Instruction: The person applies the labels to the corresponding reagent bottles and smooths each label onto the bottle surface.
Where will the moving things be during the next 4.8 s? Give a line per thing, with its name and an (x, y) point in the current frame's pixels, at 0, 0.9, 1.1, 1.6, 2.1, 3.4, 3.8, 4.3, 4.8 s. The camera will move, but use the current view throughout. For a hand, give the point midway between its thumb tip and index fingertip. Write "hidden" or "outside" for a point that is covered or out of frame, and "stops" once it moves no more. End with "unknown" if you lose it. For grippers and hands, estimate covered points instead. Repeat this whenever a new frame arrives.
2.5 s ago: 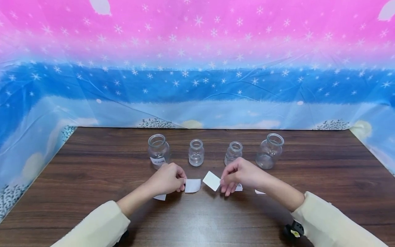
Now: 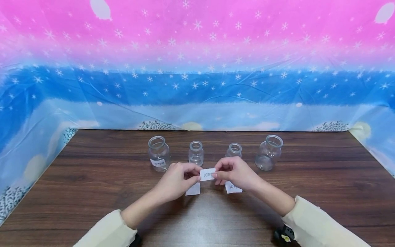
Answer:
white printed label: (208, 174) (198, 165) stops
left hand: (198, 173) (187, 164) (187, 163) (187, 161) (187, 156) (187, 161) stops
right hand: (209, 173) (201, 164) (200, 163) (200, 161) (199, 158) stops

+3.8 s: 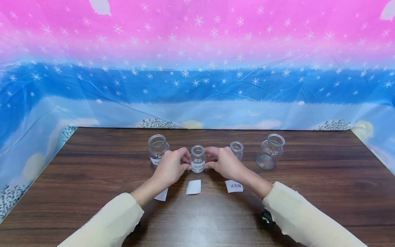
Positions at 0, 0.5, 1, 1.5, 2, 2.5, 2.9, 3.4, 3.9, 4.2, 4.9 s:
left hand: (188, 161) (188, 160) (188, 160) (188, 161) (188, 160) (188, 161) (189, 165) (218, 179) (225, 183) (225, 184) (226, 179)
right hand: (198, 158) (199, 156) (199, 156) (199, 156) (200, 153) (199, 156) (210, 167) (233, 179) (233, 183) (233, 183) (238, 181)

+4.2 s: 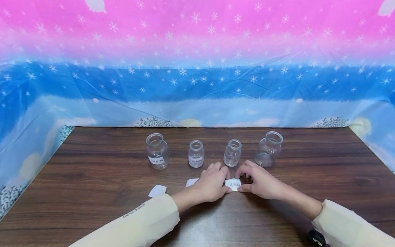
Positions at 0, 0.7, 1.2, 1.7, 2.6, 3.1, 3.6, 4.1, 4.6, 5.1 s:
white printed label: (233, 185) (237, 182) (236, 182) (230, 185) (244, 186) (249, 181) (242, 176) (237, 172) (237, 169) (235, 165)
left hand: (224, 182) (225, 177) (221, 177) (222, 181) (219, 179) (219, 174) (233, 176) (227, 172) (224, 166) (222, 164)
right hand: (232, 181) (236, 180) (239, 178) (228, 183) (244, 182) (251, 179) (238, 172) (237, 169) (237, 169) (236, 164)

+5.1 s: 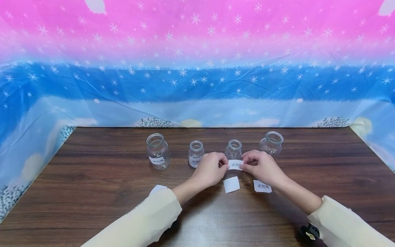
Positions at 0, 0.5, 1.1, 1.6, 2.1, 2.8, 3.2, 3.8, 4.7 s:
left hand: (223, 164) (222, 162) (222, 160) (221, 155) (221, 155) (222, 156) (222, 158) (221, 158) (241, 177)
right hand: (236, 165) (235, 162) (235, 162) (234, 156) (234, 158) (234, 160) (234, 160) (235, 159) (259, 179)

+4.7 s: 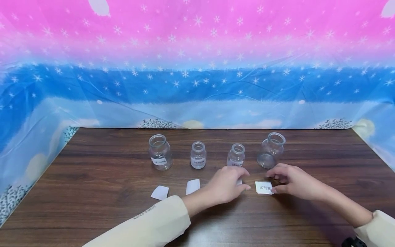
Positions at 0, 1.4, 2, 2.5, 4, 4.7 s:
white printed label: (264, 187) (264, 188) (264, 188) (264, 188) (266, 187) (270, 173)
left hand: (243, 178) (252, 184) (251, 185) (252, 184) (250, 183) (254, 170)
right hand: (260, 181) (260, 184) (261, 184) (261, 184) (262, 184) (267, 173)

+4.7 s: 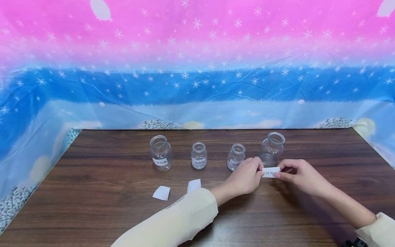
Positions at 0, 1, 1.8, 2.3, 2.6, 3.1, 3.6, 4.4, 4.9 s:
white printed label: (270, 172) (269, 177) (271, 177) (268, 179) (267, 179) (259, 177) (257, 177) (257, 178) (259, 180)
left hand: (254, 169) (253, 172) (260, 174) (259, 175) (257, 175) (247, 173) (245, 173) (245, 175) (247, 176)
right hand: (267, 173) (269, 175) (265, 176) (262, 178) (262, 178) (269, 177) (268, 180) (268, 182) (256, 181)

